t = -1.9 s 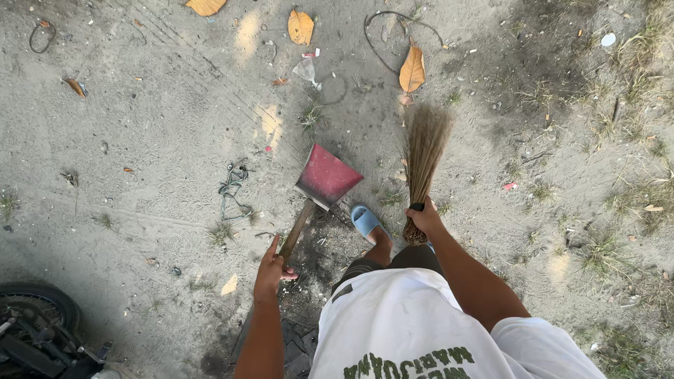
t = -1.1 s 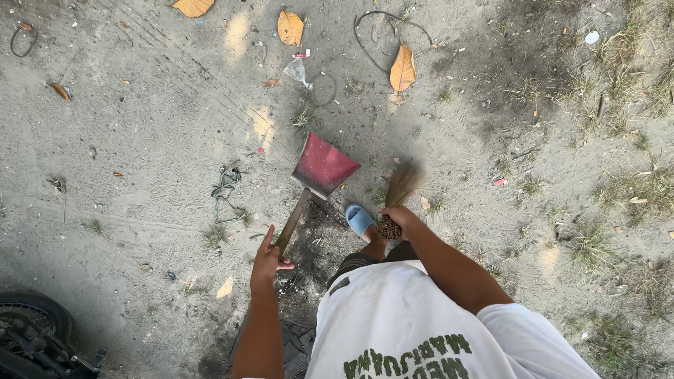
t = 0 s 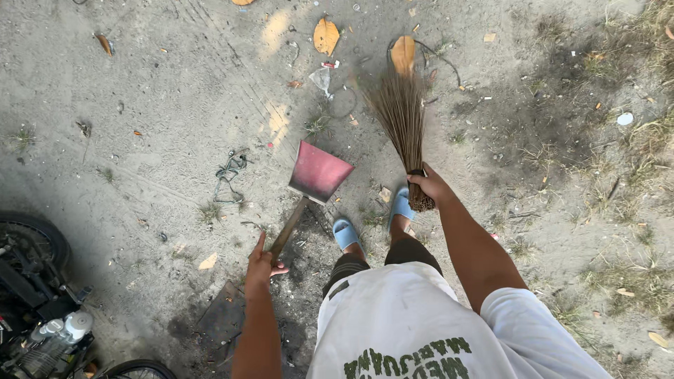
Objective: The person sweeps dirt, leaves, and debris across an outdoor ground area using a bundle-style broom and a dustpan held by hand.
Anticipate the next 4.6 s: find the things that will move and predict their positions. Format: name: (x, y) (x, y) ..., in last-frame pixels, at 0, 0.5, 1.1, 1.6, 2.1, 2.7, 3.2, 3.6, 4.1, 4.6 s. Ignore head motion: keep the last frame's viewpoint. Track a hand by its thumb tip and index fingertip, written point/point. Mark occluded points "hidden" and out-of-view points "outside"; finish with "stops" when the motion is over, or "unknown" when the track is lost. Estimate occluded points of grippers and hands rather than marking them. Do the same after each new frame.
stick bundle broom: (405, 137) (486, 158) (394, 69) (413, 65) (481, 21) (430, 2) outside (348, 62) (351, 94) outside
red dustpan with wooden handle: (317, 176) (335, 147) (332, 106) (317, 83) (334, 57) (357, 46) (331, 65) (287, 123) (304, 189) (365, 187)
smooth oval orange leaf: (403, 55) (409, 45) outside outside outside outside outside outside stops
looped black wire: (432, 58) (432, 63) (422, 14) outside outside outside outside outside outside hidden
clear plastic scrap: (321, 79) (321, 79) (321, 79) (321, 79) (321, 79) (321, 79) (321, 79) (321, 79) (321, 79) outside
left hand: (269, 256)/(265, 236) (284, 228)/(279, 208) (277, 180)/(277, 162) (276, 165)/(274, 147) (293, 138)/(288, 122) (313, 128)/(305, 114) (315, 165)/(303, 153) (318, 211)/(301, 203) (381, 247)/(357, 251) (441, 238)/(419, 251)
right hand: (409, 178)/(418, 164) (459, 178)/(478, 180) (397, 121)/(412, 101) (402, 96)/(419, 87) (465, 70)/(489, 57) (443, 46)/(453, 29) (417, 31)/(417, 16) (387, 68)/(385, 71) (367, 73)/(383, 80) outside

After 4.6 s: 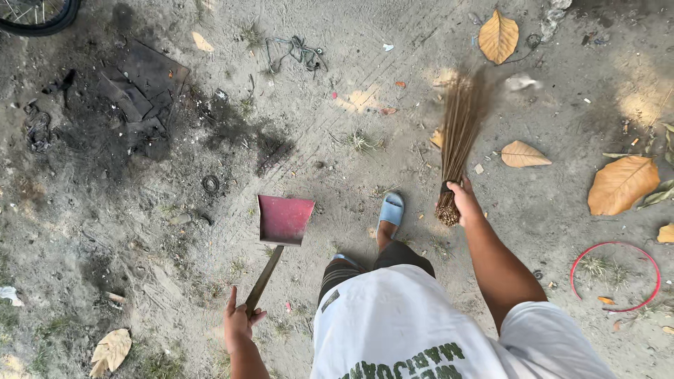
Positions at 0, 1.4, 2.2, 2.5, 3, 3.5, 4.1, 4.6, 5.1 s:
stick bundle broom: (457, 147) (399, 112) (347, 86) (280, 117) (343, 16) (282, 62) (227, 91) (212, 69) (223, 39)
red dustpan with wooden handle: (283, 223) (290, 168) (255, 191) (244, 178) (228, 160) (213, 152) (178, 154) (152, 163) (155, 145)
small torn yellow leaf: (439, 138) (583, 135) (583, 135) (583, 135) (583, 135) (583, 135) (583, 135) (583, 135) hidden
clear plastic scrap: (519, 82) (549, 8) hidden hidden hidden hidden hidden hidden hidden
tangled green string: (298, 54) (298, 54) (298, 54) (298, 54) (298, 54) (303, 31) outside outside outside
left hand: (243, 304)/(233, 285) (249, 240)/(248, 223) (232, 262)/(230, 251) (224, 259)/(219, 247) (208, 248)/(203, 240) (183, 240)/(178, 230) (149, 239)/(144, 229) (131, 245)/(126, 236) (123, 216)/(120, 207)
right hand: (447, 182)/(451, 175) (395, 144)/(403, 137) (345, 116)/(354, 111) (300, 117)/(301, 119) (337, 46)/(342, 45) (294, 65)/(296, 72) (239, 94)/(245, 95) (218, 81)/(221, 86) (225, 49)/(224, 59)

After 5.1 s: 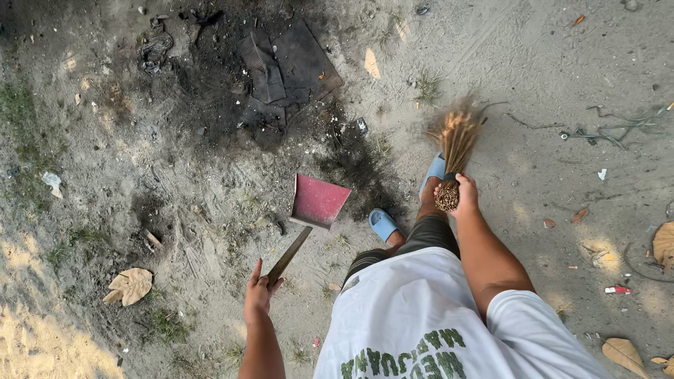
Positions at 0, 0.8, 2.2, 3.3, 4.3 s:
stick bundle broom: (454, 158) (548, 126) outside outside outside
red dustpan with wooden handle: (316, 205) (395, 113) (401, 2) outside outside
left hand: (266, 277)/(261, 258) (317, 170)/(315, 151) (322, 39)/(331, 25) outside outside
right hand: (452, 170)/(441, 174) (548, 143)/(541, 141) outside/(431, 10) outside outside

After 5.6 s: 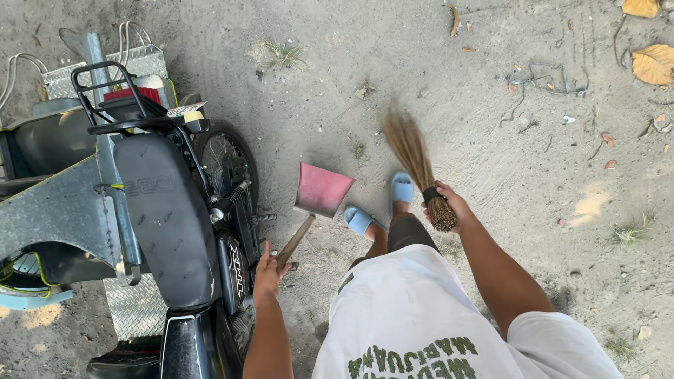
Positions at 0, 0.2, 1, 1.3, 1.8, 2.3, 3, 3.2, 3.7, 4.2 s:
stick bundle broom: (418, 171) (374, 164) (471, 52) (514, 71) (539, 102) (559, 140) (607, 17) (584, 51) outside outside
red dustpan with wooden handle: (320, 194) (317, 187) (340, 113) (377, 51) outside outside outside outside outside outside
tangled green string: (542, 86) (542, 86) (542, 86) (542, 86) (542, 86) (542, 86) (582, 63) (595, 56) (592, 15) (592, 15)
left hand: (273, 261)/(269, 242) (271, 259)/(266, 239) (285, 157)/(283, 140) (304, 85)/(308, 69) outside outside outside outside outside outside
right hand: (442, 187)/(438, 177) (402, 178)/(396, 171) (467, 87)/(456, 97) (483, 108)/(474, 112) (507, 108)/(497, 113) (530, 118)/(517, 135) (571, 23)/(568, 46) (557, 33)/(543, 57) outside outside

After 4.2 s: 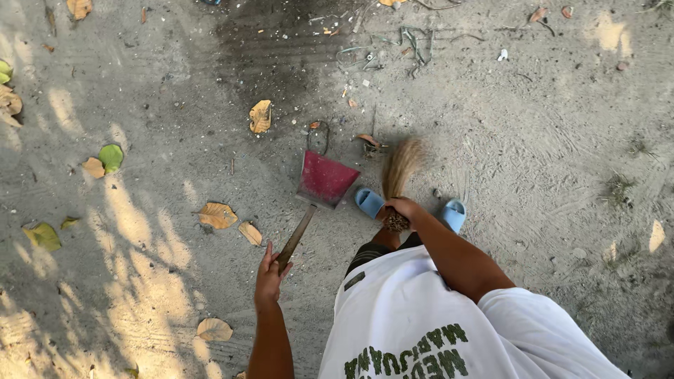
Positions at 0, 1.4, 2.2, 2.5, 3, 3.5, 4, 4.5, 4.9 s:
stick bundle broom: (399, 181) (498, 92) (430, 51) (514, 41) (391, 24) (626, 28) (641, 3) outside outside
red dustpan with wooden handle: (324, 183) (345, 138) (376, 85) (365, 81) (353, 59) (406, 3) outside outside outside
tangled green string: (414, 47) (414, 47) (328, 18) (304, 32) stops
left hand: (274, 259)/(269, 240) (288, 209)/(283, 192) (307, 150)/(302, 133) (301, 137)/(298, 122) (291, 109)/(290, 95) (337, 41)/(336, 23) outside (393, 8)/outside (365, 30)/(358, 17)
right hand: (383, 200)/(382, 206) (475, 132)/(490, 128) (447, 88)/(442, 82) (485, 80)/(506, 78) (410, 52)/(412, 50) (584, 49)/(590, 57) (615, 23)/(606, 34) outside outside

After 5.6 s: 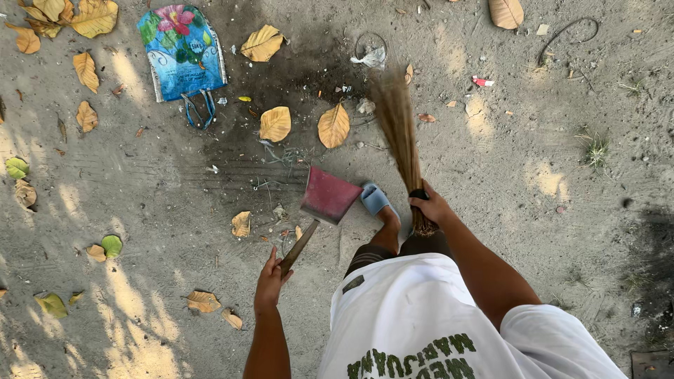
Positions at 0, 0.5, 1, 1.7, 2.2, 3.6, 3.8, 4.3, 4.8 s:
stick bundle broom: (405, 153) (321, 164) (391, 166) (412, 182) (369, 140) (556, 100) (492, 84) (539, 37) (614, 48)
red dustpan with wooden handle: (327, 199) (321, 194) (312, 203) (319, 200) (324, 193) (386, 106) (396, 91) (406, 68) (428, 27)
round veined orange leaf: (334, 126) (277, 123) (262, 108) stops
broad yellow leaf: (275, 123) (244, 119) (211, 120) stops
left hand: (278, 265)/(275, 247) (278, 273)/(273, 254) (277, 273)/(273, 254) (278, 265)/(275, 248) (283, 257)/(280, 241) (329, 175)/(323, 159) (332, 159)/(328, 141) (336, 114)/(336, 97) (357, 81)/(355, 63)
right hand: (408, 200)/(424, 178) (342, 198)/(348, 185) (378, 193)/(387, 187) (389, 198)/(392, 203) (383, 194)/(395, 169) (528, 118)/(539, 124) (486, 111)/(483, 110) (519, 84)/(534, 79) (592, 62)/(591, 71)

